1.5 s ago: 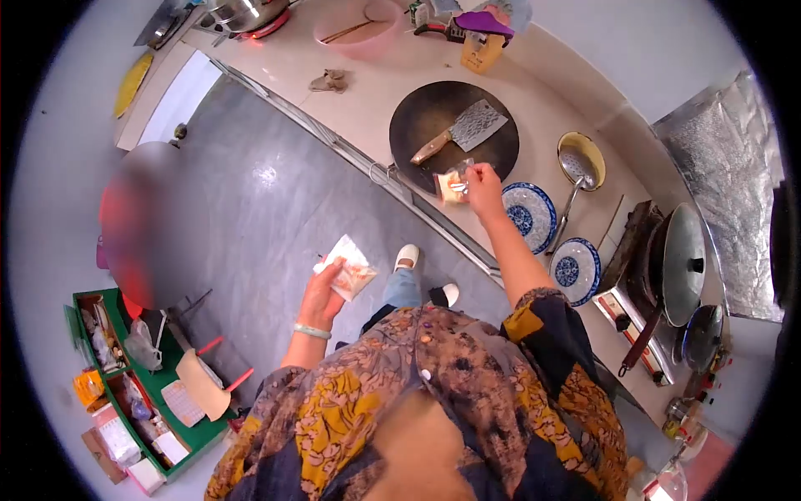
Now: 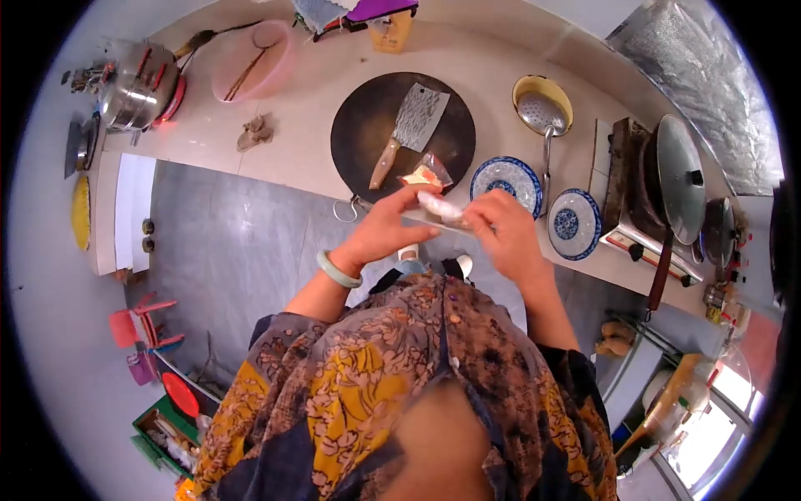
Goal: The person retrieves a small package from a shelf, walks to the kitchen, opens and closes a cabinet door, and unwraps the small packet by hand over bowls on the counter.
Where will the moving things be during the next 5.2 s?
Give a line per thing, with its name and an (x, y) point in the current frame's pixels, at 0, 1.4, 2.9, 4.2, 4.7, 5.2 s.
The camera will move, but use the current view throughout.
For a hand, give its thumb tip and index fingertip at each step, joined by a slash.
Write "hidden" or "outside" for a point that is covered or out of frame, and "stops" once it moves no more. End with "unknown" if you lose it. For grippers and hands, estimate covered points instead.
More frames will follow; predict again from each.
white seasoning packet with orange print: (441, 208) (501, 222) hidden hidden (525, 283) hidden
left hand: (437, 229)/(440, 193) (478, 210)/(489, 198) (524, 254)/(522, 252) (518, 287)/(511, 277) (520, 270)/(520, 268) (525, 259)/(517, 254)
right hand: (471, 220)/(471, 215) (522, 244)/(548, 197) (536, 252)/(543, 251) (530, 270)/(535, 273) (536, 255)/(534, 263) (541, 253)/(544, 252)

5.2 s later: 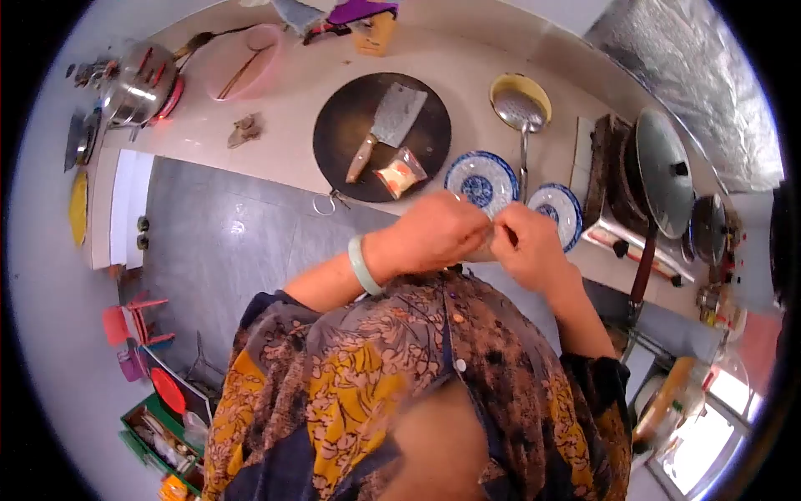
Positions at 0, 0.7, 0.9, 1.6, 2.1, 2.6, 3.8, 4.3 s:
white seasoning packet with orange print: hidden hidden hidden hidden hidden (489, 234) (544, 398) (492, 424)
left hand: (482, 237)/(473, 231) (482, 258)/(481, 243) (469, 246)/(472, 237) (472, 235)/(467, 226) (467, 271)/(466, 259) (476, 231)/(474, 229) (466, 482)/(484, 469) outside/(445, 491)
right hand: (498, 230)/(502, 229) (506, 238)/(506, 247) (490, 225)/(490, 233) (490, 227)/(497, 226) (494, 254)/(494, 258) (495, 230)/(496, 238) (539, 477)/(556, 453) outside/(514, 492)

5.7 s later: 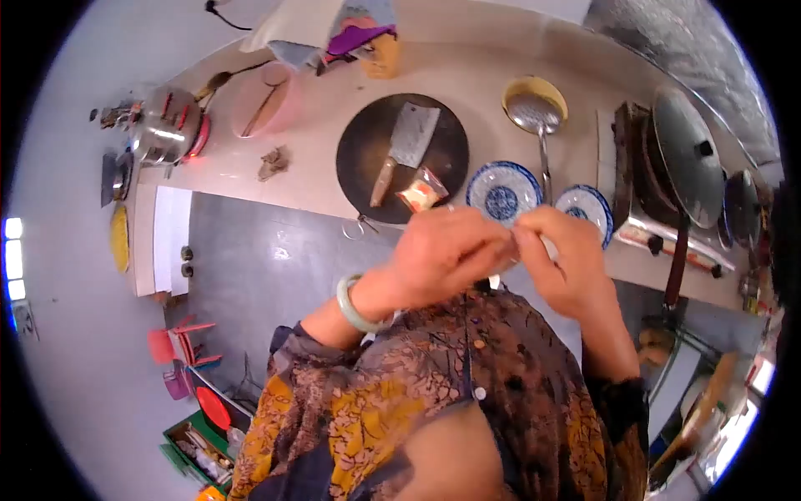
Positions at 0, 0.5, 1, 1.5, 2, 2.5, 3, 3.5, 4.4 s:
white seasoning packet with orange print: hidden (494, 255) (504, 239) (508, 229) (503, 229) (516, 227) (512, 216) stops
left hand: (493, 246)/(502, 242) (495, 237)/(490, 232) (500, 229)/(495, 228) (500, 226)/(499, 225) (494, 210)/(497, 219) (500, 217)/(506, 229) (497, 218)/(497, 228) (500, 218)/(499, 228) (501, 222)/(504, 222)
right hand: (521, 236)/(521, 232) (508, 223)/(512, 226) (510, 205)/(511, 213) (544, 196)/(535, 197) (537, 227)/(527, 224) (533, 216)/(525, 225) (524, 195)/(520, 212) (525, 212)/(523, 223) (521, 223)/(521, 228)

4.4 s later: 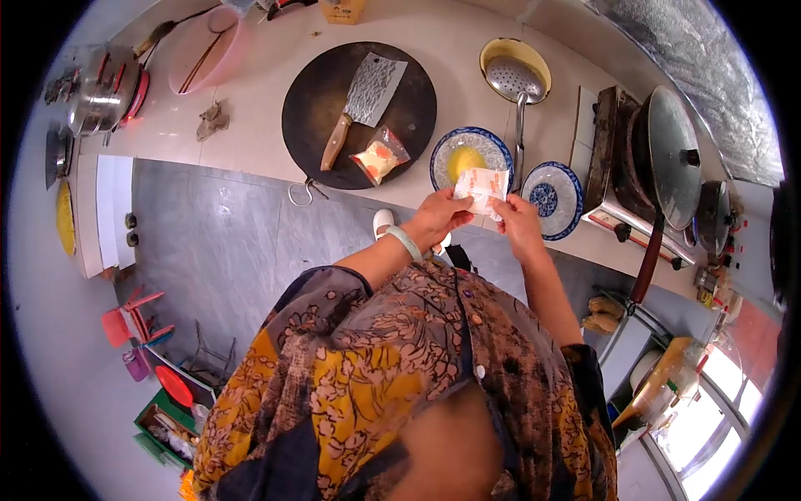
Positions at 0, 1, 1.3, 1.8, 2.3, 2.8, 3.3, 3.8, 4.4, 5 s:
white seasoning packet with orange print: (482, 190) (483, 201) (486, 207) (492, 200) (496, 194) (562, 221) (567, 206) (570, 205) (573, 209) (571, 216)
left hand: (471, 196)/(473, 195) (475, 208)/(474, 208) (477, 212)/(478, 210) (462, 208)/(466, 210) (469, 211)/(469, 208) (466, 223)/(470, 221) (418, 228)/(422, 226) (415, 229)/(420, 229) (414, 234)/(419, 233) (424, 244)/(427, 243)
right hand: (493, 200)/(491, 204) (491, 220)/(488, 217) (488, 227)/(484, 225) (499, 219)/(496, 220) (506, 212)/(501, 212) (572, 238)/(570, 241) (575, 210)/(581, 205) (582, 214)/(588, 216) (583, 215)/(588, 218) (581, 220)/(584, 221)

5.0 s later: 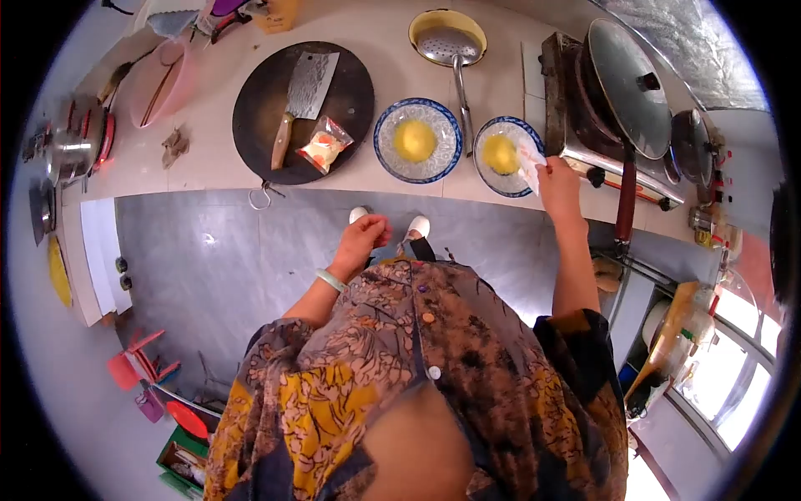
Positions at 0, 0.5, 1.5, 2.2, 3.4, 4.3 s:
white seasoning packet with orange print: (529, 164) (524, 162) (527, 156) (529, 170) (564, 166) (344, 96)
left hand: (381, 223)/(386, 222) (393, 224)/(398, 223) (409, 216)/(413, 215) (507, 189)/(510, 193) (442, 192)/(448, 201) (280, 209)/(292, 213)
right hand: (541, 166)/(546, 167) (534, 167)/(539, 165) (548, 169)/(548, 160) (552, 184)/(548, 188) (568, 188)/(563, 188) (350, 103)/(361, 103)

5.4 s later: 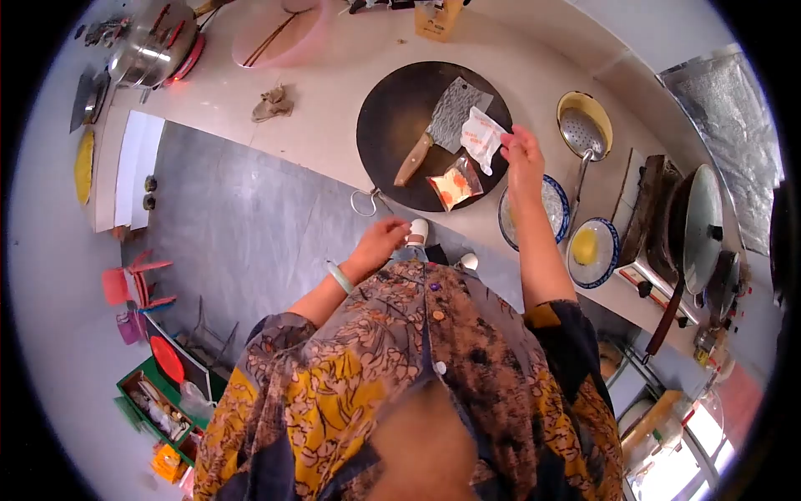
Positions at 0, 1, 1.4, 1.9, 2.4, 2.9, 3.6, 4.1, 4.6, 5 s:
clear packet with yellow and red contents: (454, 183) (455, 197) (460, 203) hidden hidden hidden hidden hidden (595, 296) (594, 300)
left hand: (406, 227)/(408, 229) (441, 210)/(436, 193) (447, 220)/(449, 192) (486, 230)/(491, 219) (501, 258)/(497, 254) (522, 301)/(517, 301) (579, 320)/(576, 314) (569, 323)/(570, 319) (593, 301)/(596, 300) (591, 301)/(594, 300)
right hand: (513, 139)/(512, 127) (479, 198)/(480, 190) (486, 206)/(485, 201) (491, 231)/(497, 229) (516, 263)/(519, 260) (532, 295)/(530, 293) (594, 323)/(597, 323) (583, 313)/(580, 317) (609, 292)/(602, 294) (625, 293)/(621, 291)

